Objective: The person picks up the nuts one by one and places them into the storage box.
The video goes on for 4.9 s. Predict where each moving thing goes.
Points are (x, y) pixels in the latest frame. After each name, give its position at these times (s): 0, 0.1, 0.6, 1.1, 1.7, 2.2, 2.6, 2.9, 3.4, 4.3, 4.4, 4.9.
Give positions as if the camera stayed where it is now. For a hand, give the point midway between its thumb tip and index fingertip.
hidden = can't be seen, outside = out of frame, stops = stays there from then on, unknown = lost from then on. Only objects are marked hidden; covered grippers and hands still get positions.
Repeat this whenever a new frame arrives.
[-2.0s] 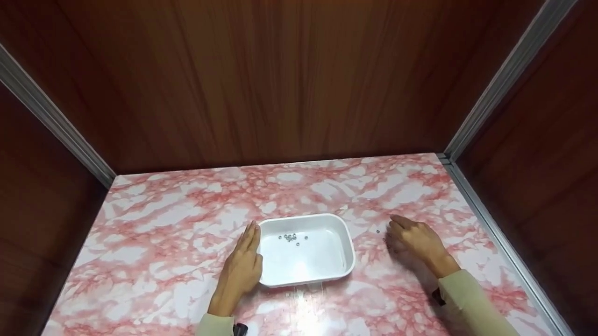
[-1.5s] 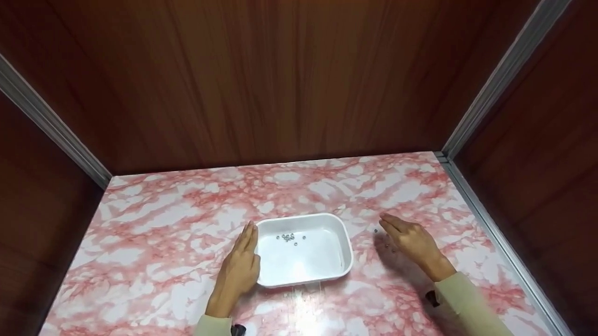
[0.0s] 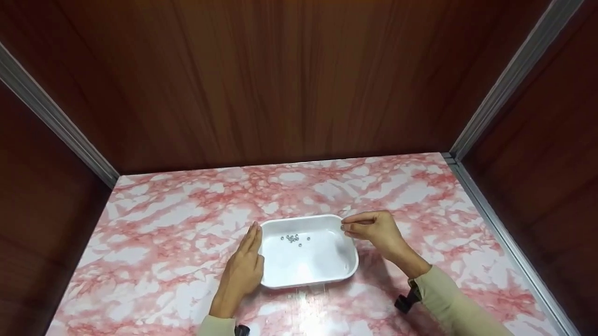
small metal nut: (343, 227) (339, 229) (327, 232) (312, 233) (293, 242) (289, 247) stops
right hand: (349, 220) (345, 221) (332, 225) (317, 227) (299, 236) (306, 232) (326, 221) (344, 217) (380, 217) (400, 253) (401, 254) (405, 261)

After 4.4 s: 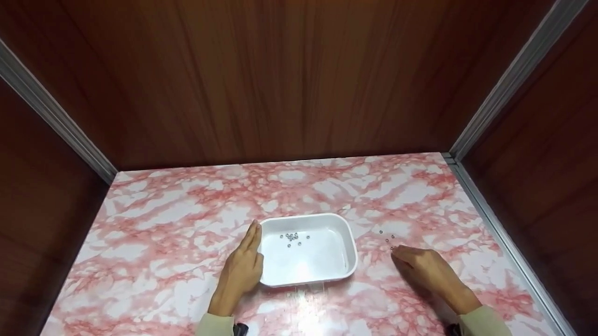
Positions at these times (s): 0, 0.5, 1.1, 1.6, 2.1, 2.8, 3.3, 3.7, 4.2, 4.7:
small metal nut: hidden hidden hidden hidden hidden (380, 239) (361, 237) (348, 235) (328, 232) (313, 229)
right hand: (400, 254) (404, 260) (403, 262) (402, 260) (401, 250) (386, 241) (367, 231) (357, 228) (335, 223) (319, 220)

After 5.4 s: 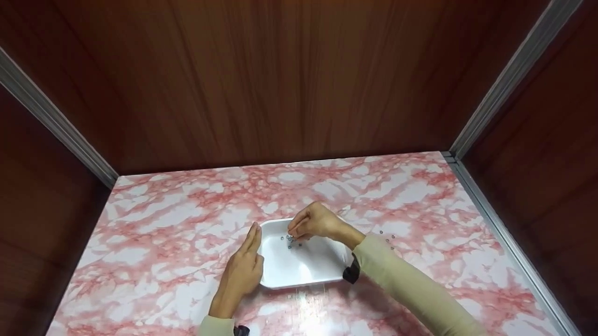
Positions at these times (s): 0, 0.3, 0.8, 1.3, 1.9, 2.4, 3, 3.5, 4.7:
small metal nut: (290, 234) (284, 236) (277, 238) stops
right hand: (295, 230) (291, 233) (296, 230) (325, 221) (377, 229) (394, 248) stops

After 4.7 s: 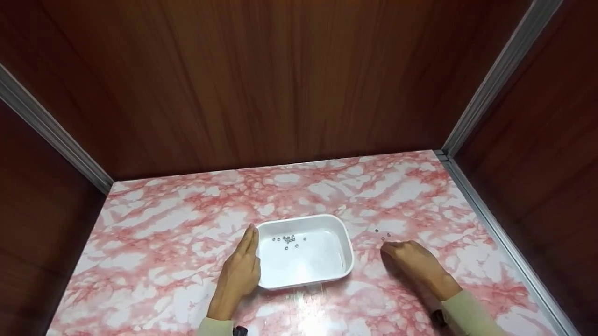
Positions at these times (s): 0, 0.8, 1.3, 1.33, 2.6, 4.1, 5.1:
small metal nut: hidden (370, 231) (357, 227) (356, 227) (312, 233) (279, 240) (281, 253)
right hand: (393, 248) (377, 233) (361, 225) (360, 225) (316, 227) (284, 235) (315, 231)

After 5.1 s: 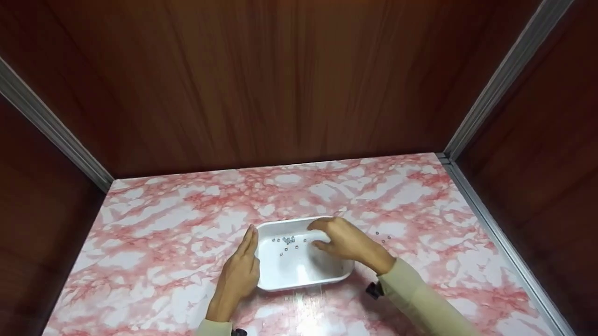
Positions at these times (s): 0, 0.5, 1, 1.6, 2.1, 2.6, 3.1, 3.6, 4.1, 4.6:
small metal nut: (383, 241) hidden hidden hidden hidden hidden (372, 226) (359, 218) (337, 222) (317, 230)
right hand: (315, 233) (355, 231) (376, 242) (382, 243) (383, 247) (383, 244) (380, 233) (367, 224) (343, 217) (324, 222)

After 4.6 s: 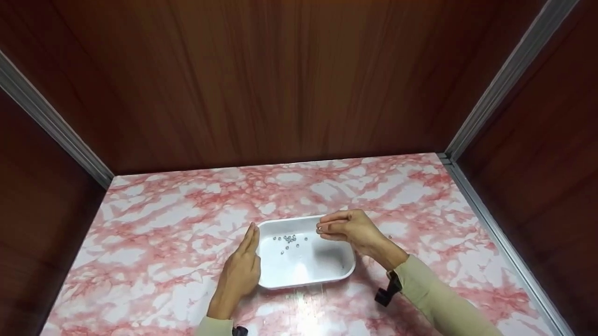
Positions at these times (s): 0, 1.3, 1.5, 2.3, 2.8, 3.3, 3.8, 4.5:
small metal nut: (319, 229) (291, 234) (289, 233) (277, 283) stops
right hand: (326, 221) (296, 229) (295, 228) (299, 226) (321, 219) (353, 217) (377, 225) (391, 240)

